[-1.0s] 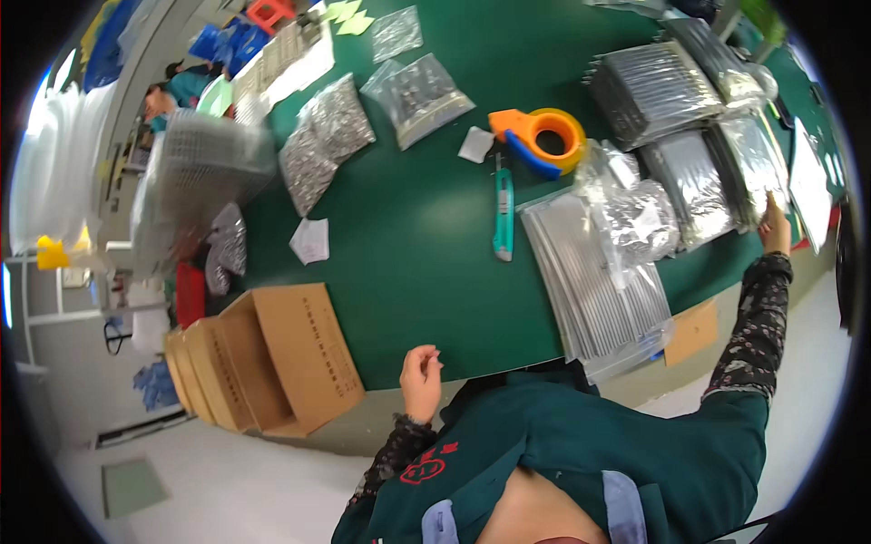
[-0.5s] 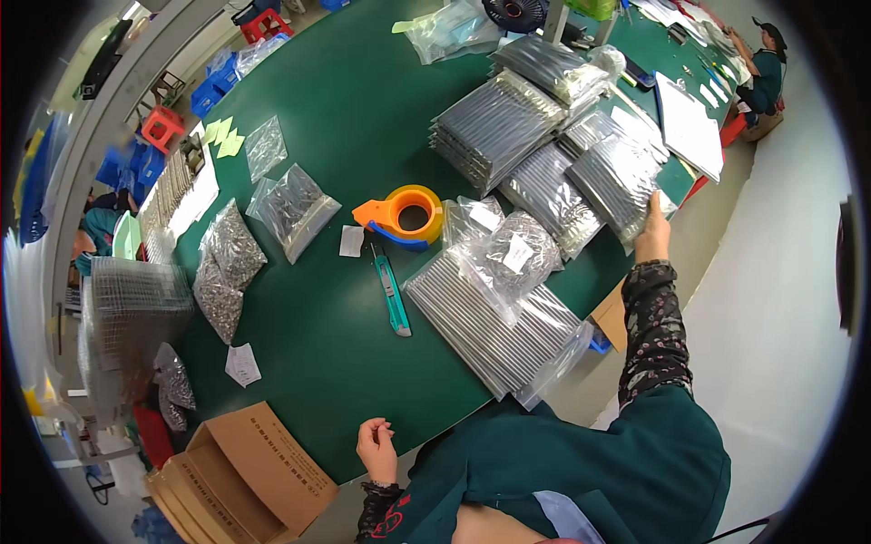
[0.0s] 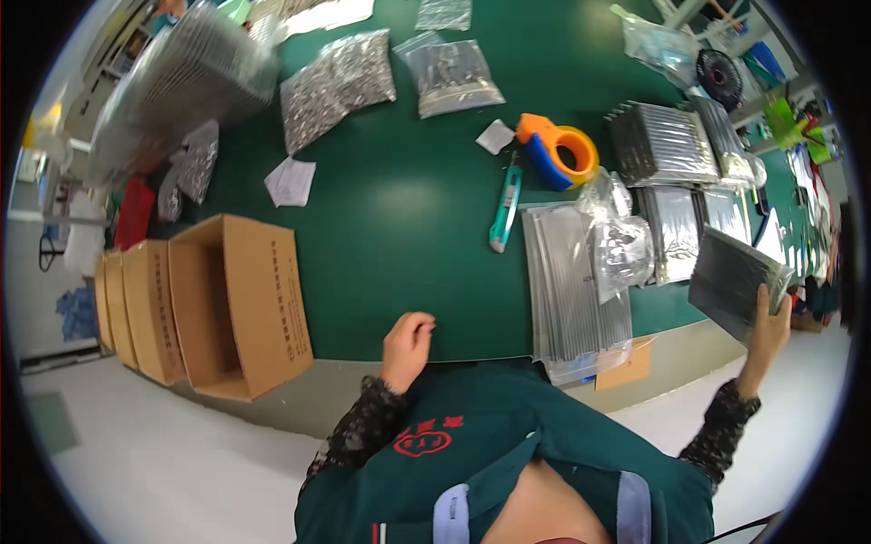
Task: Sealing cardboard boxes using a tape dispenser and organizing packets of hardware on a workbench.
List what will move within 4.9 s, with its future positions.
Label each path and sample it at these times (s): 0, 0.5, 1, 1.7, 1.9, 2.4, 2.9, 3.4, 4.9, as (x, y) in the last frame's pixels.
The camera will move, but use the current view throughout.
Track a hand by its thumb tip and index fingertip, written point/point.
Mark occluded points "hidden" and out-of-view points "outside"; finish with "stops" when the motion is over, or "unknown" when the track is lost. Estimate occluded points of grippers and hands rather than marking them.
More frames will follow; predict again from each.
clear packet of dark metal rods: (735, 282) (421, 286) (371, 291) (364, 282) stops
clear packet of dark metal rods: (725, 218) (725, 218) (725, 218) (725, 218) (725, 218) (720, 227) (713, 245) (702, 280) (451, 286)
left hand: (427, 324)/(430, 321) (401, 327)/(394, 306) (370, 352)/(343, 332) (417, 323)/(414, 297) (428, 320)/(430, 303) (431, 311)/(434, 301) (442, 303)/(446, 292) (437, 315)/(442, 304) (373, 345)/(372, 332)
right hand: (765, 289)/(770, 293) (406, 271)/(424, 240) (346, 254)/(343, 228) (726, 265)/(710, 278) (714, 256)/(707, 276) (721, 226)/(735, 235) (708, 279)/(715, 297) (704, 306)/(697, 304) (428, 269)/(431, 237)

